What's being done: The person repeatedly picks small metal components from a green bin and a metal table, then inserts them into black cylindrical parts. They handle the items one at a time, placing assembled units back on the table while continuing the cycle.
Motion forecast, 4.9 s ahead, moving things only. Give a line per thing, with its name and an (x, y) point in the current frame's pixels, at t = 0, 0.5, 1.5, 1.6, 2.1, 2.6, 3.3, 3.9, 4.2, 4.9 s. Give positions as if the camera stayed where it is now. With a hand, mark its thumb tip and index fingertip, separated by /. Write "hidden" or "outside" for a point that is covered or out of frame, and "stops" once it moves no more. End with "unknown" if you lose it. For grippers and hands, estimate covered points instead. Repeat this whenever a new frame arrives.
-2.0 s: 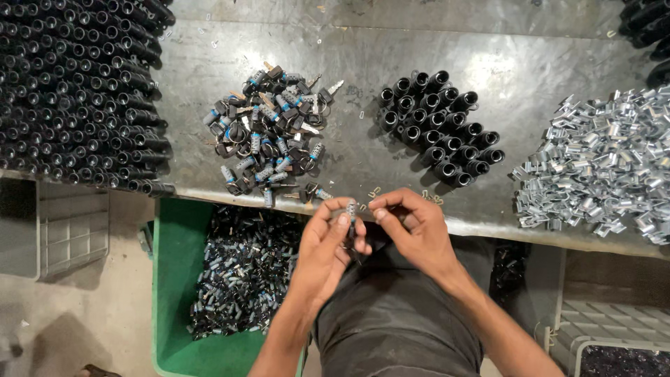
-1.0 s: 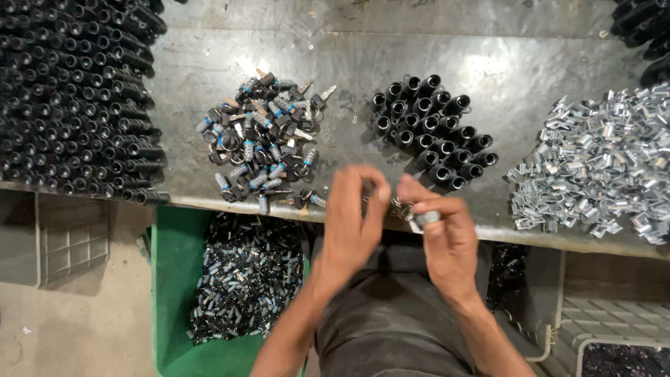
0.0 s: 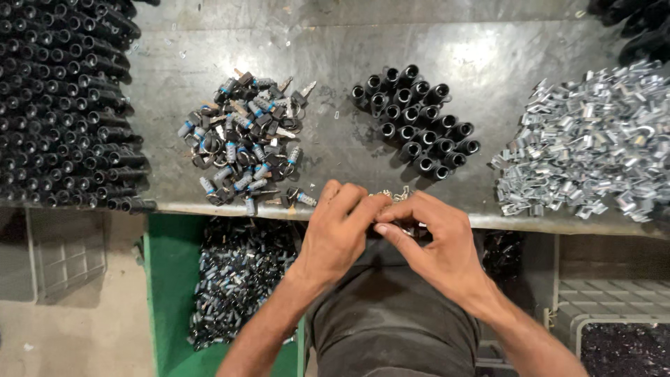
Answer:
grey lock cylinder with key: (403, 225) (457, 250) hidden hidden hidden hidden hidden hidden hidden hidden
grey lock cylinder with key: (303, 198) (303, 198) (311, 191) (299, 197) (380, 220) (411, 228) (463, 223) (419, 221) (424, 230) hidden
black cylindrical lock housing: (411, 221) (444, 250) hidden hidden hidden hidden hidden hidden hidden hidden
black cylindrical lock housing: (387, 131) (387, 131) (387, 131) (387, 131) (387, 131) (387, 131) (387, 131) (406, 220) (412, 231) hidden
left hand: (375, 220)/(389, 200) (435, 261)/(442, 215) (309, 195)/(310, 186) (297, 195)/(304, 185) (368, 224)/(380, 216) (402, 233)/(409, 227) (409, 164)/(402, 146) (405, 222)/(426, 206) (404, 230)/(424, 216) (308, 161)/(296, 151)
right hand: (388, 231)/(394, 218) (448, 255)/(447, 242) (380, 256)/(372, 232) (362, 235)/(355, 212) (402, 224)/(403, 215) (416, 231)/(427, 225) (464, 232)/(442, 217) (420, 234)/(422, 218) (420, 234)/(437, 228) (416, 280)/(412, 252)

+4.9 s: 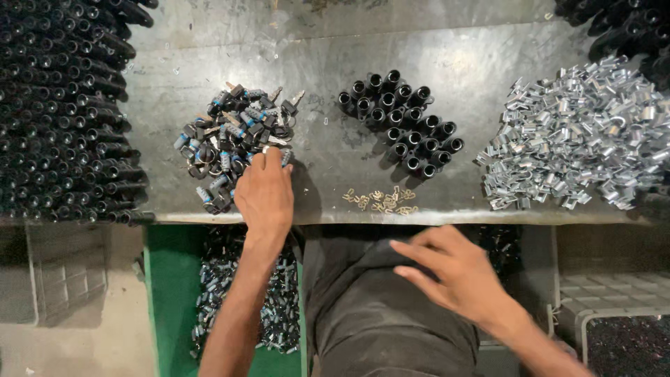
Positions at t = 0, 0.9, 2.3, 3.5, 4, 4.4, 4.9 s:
grey lock cylinder with key: (285, 158) (322, 205) (393, 188) hidden hidden hidden hidden
grey lock cylinder with key: hidden hidden hidden (323, 194) (350, 218) (389, 225) (443, 212)
black cylindrical lock housing: (343, 98) (343, 98) (366, 181) hidden hidden hidden hidden
left hand: (292, 166)/(279, 157) (315, 190)/(330, 197) (366, 188)/(376, 168) (324, 200)/(316, 191) (344, 225)/(348, 213) (383, 230)/(381, 224) (405, 171)/(398, 162)
right hand: (405, 274)/(399, 246) (363, 212)/(365, 206) (401, 195)/(393, 175) (357, 230)/(347, 209) (368, 218)/(374, 211) (391, 226)/(381, 220) (456, 221)/(433, 201)

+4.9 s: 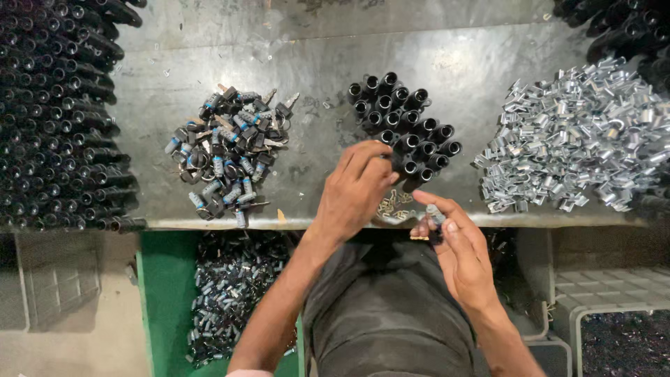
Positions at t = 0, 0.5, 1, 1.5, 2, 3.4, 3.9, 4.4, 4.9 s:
grey lock cylinder with key: (434, 216) (407, 231) (410, 248) (387, 243) (400, 255) (392, 264) (383, 271) hidden hidden
black cylindrical lock housing: (396, 159) (393, 227) (388, 237) (384, 246) (389, 247) (387, 270) (378, 275) hidden hidden
left hand: (395, 175)/(388, 167) (383, 230)/(404, 214) (387, 246)/(416, 215) (379, 229)/(386, 241) (396, 247)/(389, 232) (257, 103)/(250, 87) (276, 114)/(266, 101) (267, 118)/(264, 104) (248, 113)/(240, 107)
right hand: (447, 225)/(424, 205) (406, 243)/(404, 230) (390, 248)/(404, 239) (396, 259)/(400, 249) (401, 258)/(396, 241) (407, 262)/(388, 256) (399, 267)/(380, 263) (448, 269)/(429, 272) (362, 240)/(363, 203)

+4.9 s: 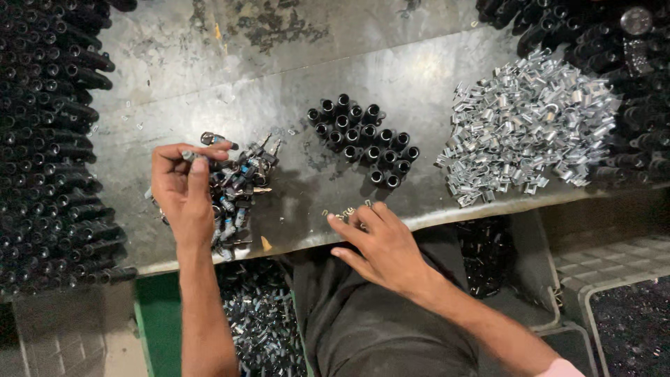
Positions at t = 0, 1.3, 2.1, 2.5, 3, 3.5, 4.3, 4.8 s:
grey lock cylinder with key: (192, 157) (335, 236) (355, 238) (425, 220) (377, 229) (358, 237) hidden hidden
grey lock cylinder with key: (218, 140) (218, 140) (218, 140) (218, 140) (218, 140) (218, 140) (199, 132) (340, 221)
black cylindrical lock housing: (376, 177) (376, 177) (376, 177) (372, 180) (355, 230) (350, 241) hidden hidden
left hand: (205, 160)/(198, 157) (323, 247)/(328, 235) (351, 247)/(351, 240) (372, 186)/(371, 176) (360, 237)/(364, 216) (348, 244)/(361, 225) (201, 137)/(197, 127) (333, 226)/(343, 212)
right hand: (338, 256)/(331, 221) (346, 236)/(352, 227) (362, 239)/(355, 223) (425, 218)/(409, 211) (388, 235)/(382, 223) (362, 246)/(366, 242) (387, 230)/(375, 203) (403, 231)/(399, 225)

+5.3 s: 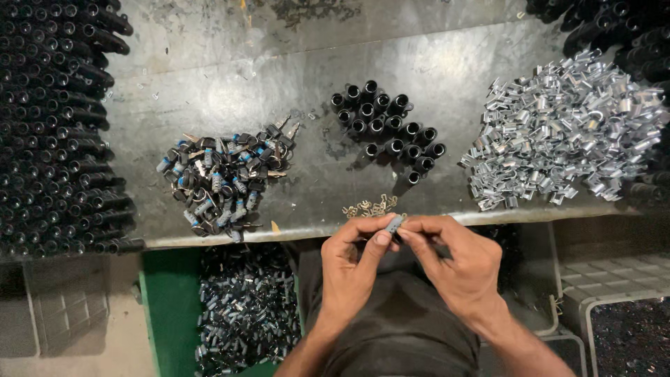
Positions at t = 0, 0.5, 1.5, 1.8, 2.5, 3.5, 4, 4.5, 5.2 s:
grey lock cylinder with key: (394, 224) (440, 213) (432, 242) hidden hidden hidden hidden hidden hidden
grey lock cylinder with key: hidden hidden hidden hidden (256, 137) (393, 225) (416, 236) (435, 215) (408, 234)
black cylindrical lock housing: (372, 151) (374, 157) (424, 239) hidden hidden hidden hidden hidden hidden
black cylindrical lock housing: (414, 177) (414, 177) (414, 177) (414, 177) (414, 177) (414, 177) (414, 177) (406, 206) (389, 232)
left hand: (385, 234)/(390, 220) (374, 162)/(365, 146) (416, 258)/(419, 228) (318, 196)/(326, 177) (277, 143)/(265, 131) (380, 230)/(390, 220) (409, 245)/(408, 233) (412, 214)/(405, 195) (385, 230)/(394, 218)
right hand: (407, 231)/(414, 221) (438, 213)/(423, 207) (419, 257)/(437, 237) (494, 281)/(479, 253) (431, 240)/(430, 226) (414, 224)/(408, 214) (420, 236)/(413, 222) (445, 223)/(428, 202) (396, 238)/(401, 228)

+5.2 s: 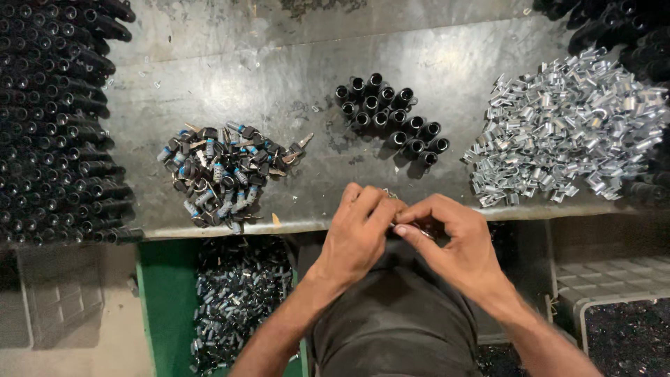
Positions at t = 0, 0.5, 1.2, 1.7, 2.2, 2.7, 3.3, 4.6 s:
grey lock cylinder with key: hidden hidden hidden (388, 207) (406, 214) (495, 211) (413, 223) hidden
black cylindrical lock housing: (396, 226) (508, 265) hidden hidden hidden hidden hidden hidden
black cylindrical lock housing: (430, 158) (430, 158) (430, 158) (430, 158) (430, 158) (438, 161) (399, 222) hidden
left hand: (394, 222)/(404, 211) (470, 296)/(476, 245) (272, 125)/(252, 116) (376, 207)/(386, 201) (397, 219)/(403, 208) (440, 181)/(438, 168) (400, 232)/(415, 211) (277, 135)/(273, 128)
right hand: (404, 232)/(410, 221) (496, 283)/(488, 263) (424, 222)/(412, 187) (429, 223)/(428, 211) (421, 220)/(428, 211) (497, 212)/(483, 204) (422, 237)/(422, 219) (348, 233)/(344, 204)

